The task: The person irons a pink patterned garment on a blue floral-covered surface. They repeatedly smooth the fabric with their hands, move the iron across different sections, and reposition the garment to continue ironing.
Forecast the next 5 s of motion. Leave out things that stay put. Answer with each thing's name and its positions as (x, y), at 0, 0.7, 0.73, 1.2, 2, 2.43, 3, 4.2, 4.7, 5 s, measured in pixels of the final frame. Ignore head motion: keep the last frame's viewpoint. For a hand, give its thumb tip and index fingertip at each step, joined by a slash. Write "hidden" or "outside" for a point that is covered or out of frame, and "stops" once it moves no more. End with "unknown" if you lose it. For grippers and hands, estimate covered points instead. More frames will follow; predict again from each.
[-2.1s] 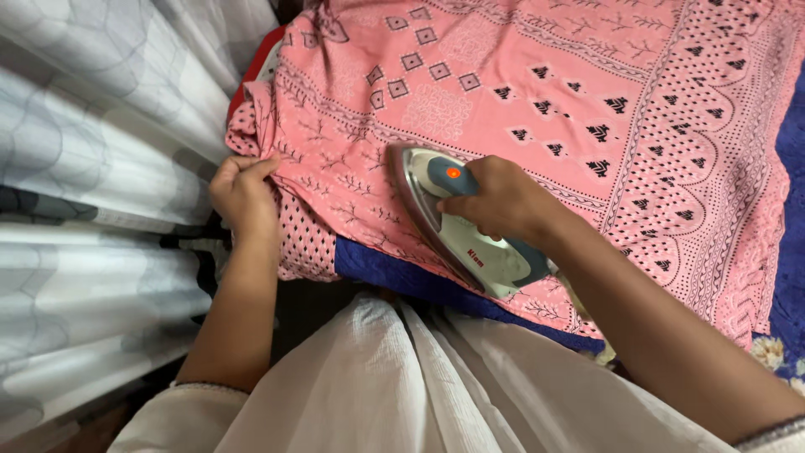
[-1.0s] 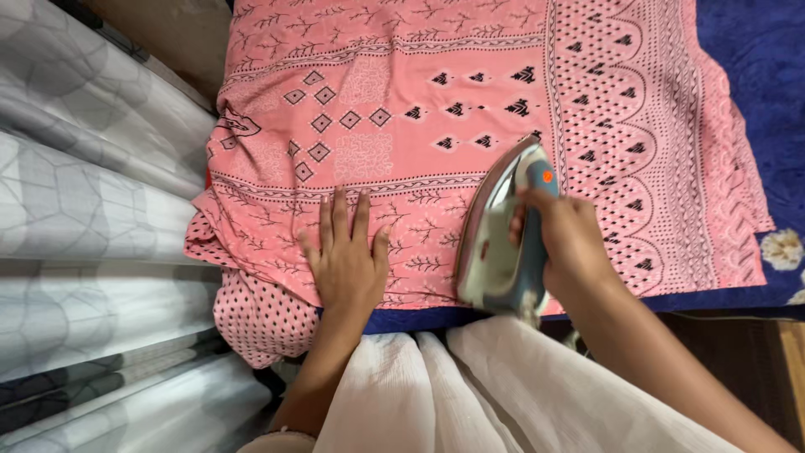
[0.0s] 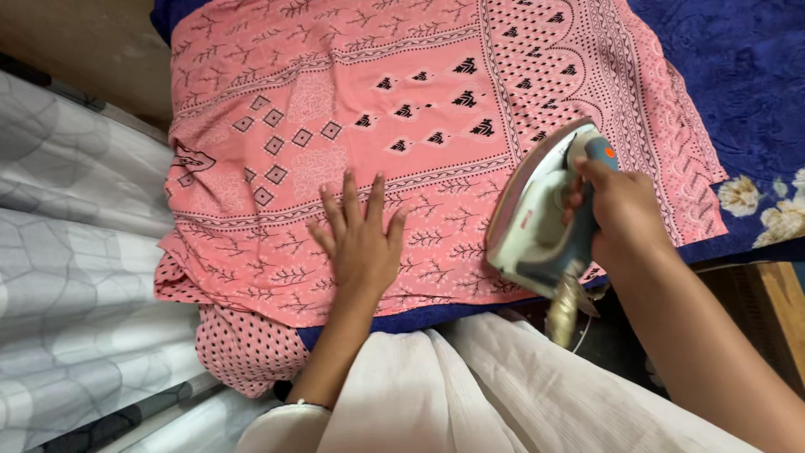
white and teal clothes iron: (547, 211) (701, 206) (707, 203) (567, 203) (694, 157) (562, 214) (417, 269) (376, 304) (365, 283) (383, 301)
pink patterned garment: (415, 136) (415, 136) (415, 136) (415, 136) (415, 136) (415, 136) (415, 136) (382, 157) (394, 150) (395, 144)
left hand: (402, 212)/(379, 174) (399, 210)/(377, 172) (398, 210)/(377, 172) (389, 215)/(370, 182) (380, 221)/(339, 189) (356, 235)/(317, 205) (260, 280)/(245, 249) (256, 326)/(244, 325) (231, 305)/(230, 297) (256, 309)/(233, 299)
right hand: (579, 163)/(575, 180) (743, 163)/(740, 174) (747, 159)/(745, 171) (569, 175)/(573, 183) (710, 105)/(714, 121) (553, 185)/(567, 195) (411, 277)/(395, 259) (374, 309)/(365, 287) (348, 287)/(348, 270) (386, 303)/(375, 285)

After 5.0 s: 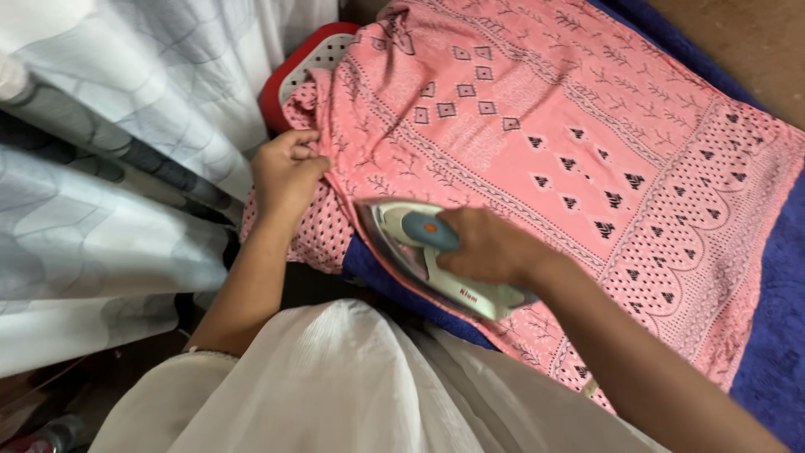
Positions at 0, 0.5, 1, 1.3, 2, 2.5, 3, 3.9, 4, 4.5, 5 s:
white and teal clothes iron: (438, 258) (462, 282) (491, 304) (470, 275) (520, 268) (542, 300) (542, 308) (497, 272) (506, 282) (607, 367) (701, 446)
pink patterned garment: (551, 179) (549, 189) (541, 174) (537, 171) (532, 153) (528, 162) (533, 167) (551, 151) (556, 153) (569, 171) (569, 171)
left hand: (328, 161)/(320, 135) (324, 155)/(317, 132) (355, 217)/(325, 196) (350, 230)/(327, 212) (375, 218)/(371, 212) (393, 208)/(384, 218) (407, 231)/(406, 221) (366, 250)/(364, 228) (366, 249)/(364, 226) (445, 236)/(457, 193) (527, 273)/(537, 225)
right hand: (444, 261)/(440, 242) (465, 301)/(451, 277) (489, 310)/(492, 294) (461, 255)/(465, 241) (515, 242)/(525, 246) (523, 279)/(531, 278) (522, 284)/(528, 282) (491, 272)/(479, 251) (499, 284)/(482, 262) (580, 368)/(579, 343) (666, 423)/(670, 418)

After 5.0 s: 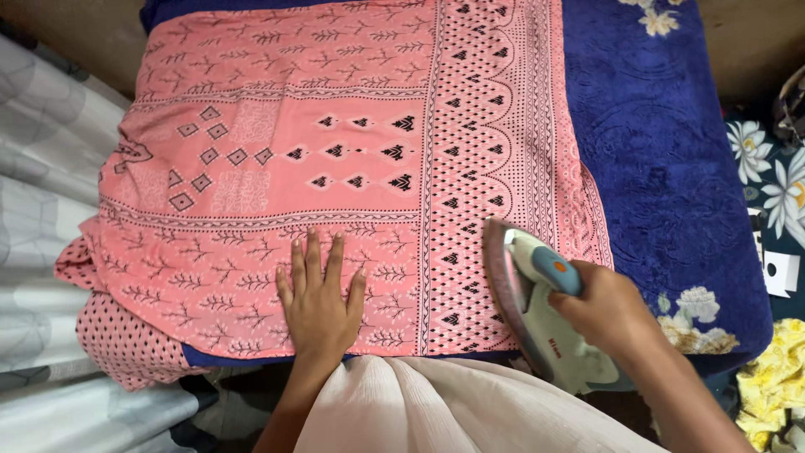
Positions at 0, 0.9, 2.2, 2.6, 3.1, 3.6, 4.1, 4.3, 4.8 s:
white and teal clothes iron: (547, 308) (685, 245) (723, 240) (700, 228) stops
pink patterned garment: (346, 174) (346, 174) (346, 174) (349, 173) (361, 167) (377, 128) (362, 126) (359, 127) (371, 129)
left hand: (362, 275)/(337, 235) (359, 270)/(336, 231) (284, 245)/(271, 218) (276, 223)/(273, 215) (283, 182)/(279, 179) (264, 126)/(254, 112) (276, 238)/(259, 204) (238, 249)/(257, 224) (221, 281)/(249, 252)
right hand: (550, 297)/(558, 288) (683, 245)/(684, 246) (695, 273)/(749, 265) (650, 298)/(693, 299) (593, 257)/(620, 257) (595, 162)/(611, 150) (571, 227)/(583, 233) (610, 219)/(605, 218) (622, 236)/(632, 236)

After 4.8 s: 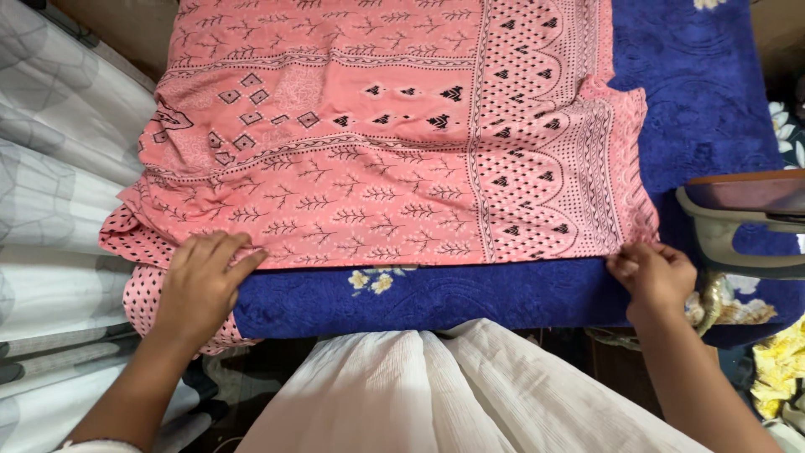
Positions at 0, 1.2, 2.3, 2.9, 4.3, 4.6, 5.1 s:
white and teal clothes iron: (747, 224) (595, 226) (479, 246) (462, 264) (305, 296) (380, 298) (298, 337)
pink patterned garment: (392, 126) (370, 142) (370, 142) (364, 141) (332, 153) (329, 159) (346, 153)
left hand: (232, 277)/(263, 248) (363, 300)/(361, 274) (392, 286)/(392, 278) (362, 291)/(342, 271) (209, 299)/(201, 292) (220, 304)/(196, 296) (198, 301)/(200, 287)
right hand: (637, 246)/(647, 246) (607, 216)/(619, 195) (467, 221)/(480, 197) (470, 238)/(463, 211) (343, 260)/(348, 232) (418, 270)/(416, 238) (324, 294)/(344, 256)

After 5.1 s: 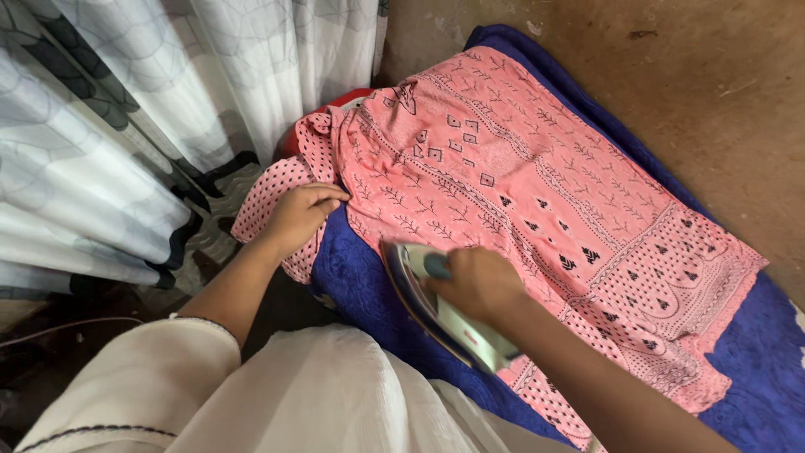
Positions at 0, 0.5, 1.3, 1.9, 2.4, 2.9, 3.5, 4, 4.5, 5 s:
white and teal clothes iron: (449, 303) (522, 345) (527, 347) (492, 338) (436, 291) (474, 338) outside outside outside outside
pink patterned garment: (522, 224) (528, 228) (527, 222) (531, 224) (533, 237) stops
left hand: (337, 206)/(345, 199) (415, 297)/(412, 305) (422, 288)/(418, 290) (397, 281)/(401, 287) (335, 235)/(340, 236) (387, 220)/(389, 213) (499, 328)/(518, 291) (503, 325)/(517, 280) (498, 329)/(508, 274) (509, 401)/(532, 373)
right hand: (426, 288)/(456, 280) (508, 318)/(539, 317) (518, 327)/(548, 334) (492, 344)/(516, 327) (424, 279)/(449, 269) (472, 331)/(498, 326) outside outside outside outside

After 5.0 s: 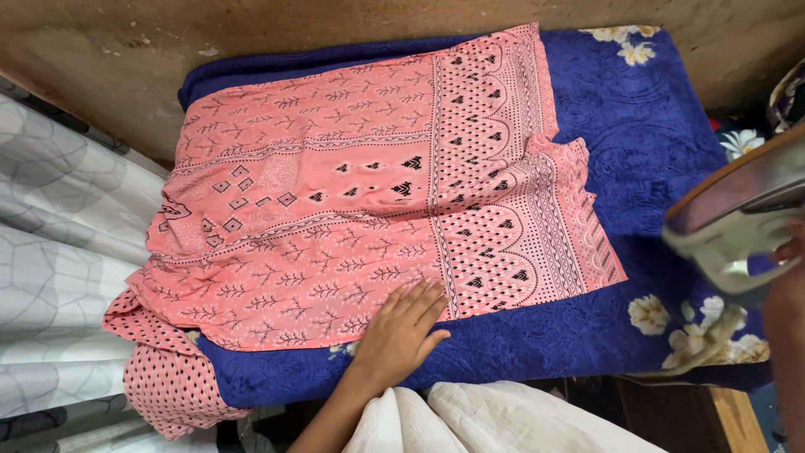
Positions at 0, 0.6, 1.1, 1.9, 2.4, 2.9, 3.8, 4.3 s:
white and teal clothes iron: (742, 216) (742, 246) (733, 239) (723, 239) (723, 239) (723, 239) (723, 239) hidden
pink patterned garment: (352, 201) (352, 201) (352, 201) (363, 189) (375, 189) (382, 199) (384, 251) (398, 265)
left hand: (446, 334)/(441, 296) (410, 329)/(430, 304) (399, 328)/(417, 306) (337, 329)/(351, 299) (315, 262)/(289, 251) (329, 286)/(322, 288) (290, 317)/(230, 305) (357, 123)/(360, 118)
right hand: (783, 235)/(772, 240) (751, 271)/(771, 262) (698, 281)/(784, 286) (585, 306)/(600, 289) (568, 235)/(574, 234) (627, 282)/(615, 274) (583, 304)/(609, 275) (549, 114)/(548, 111)

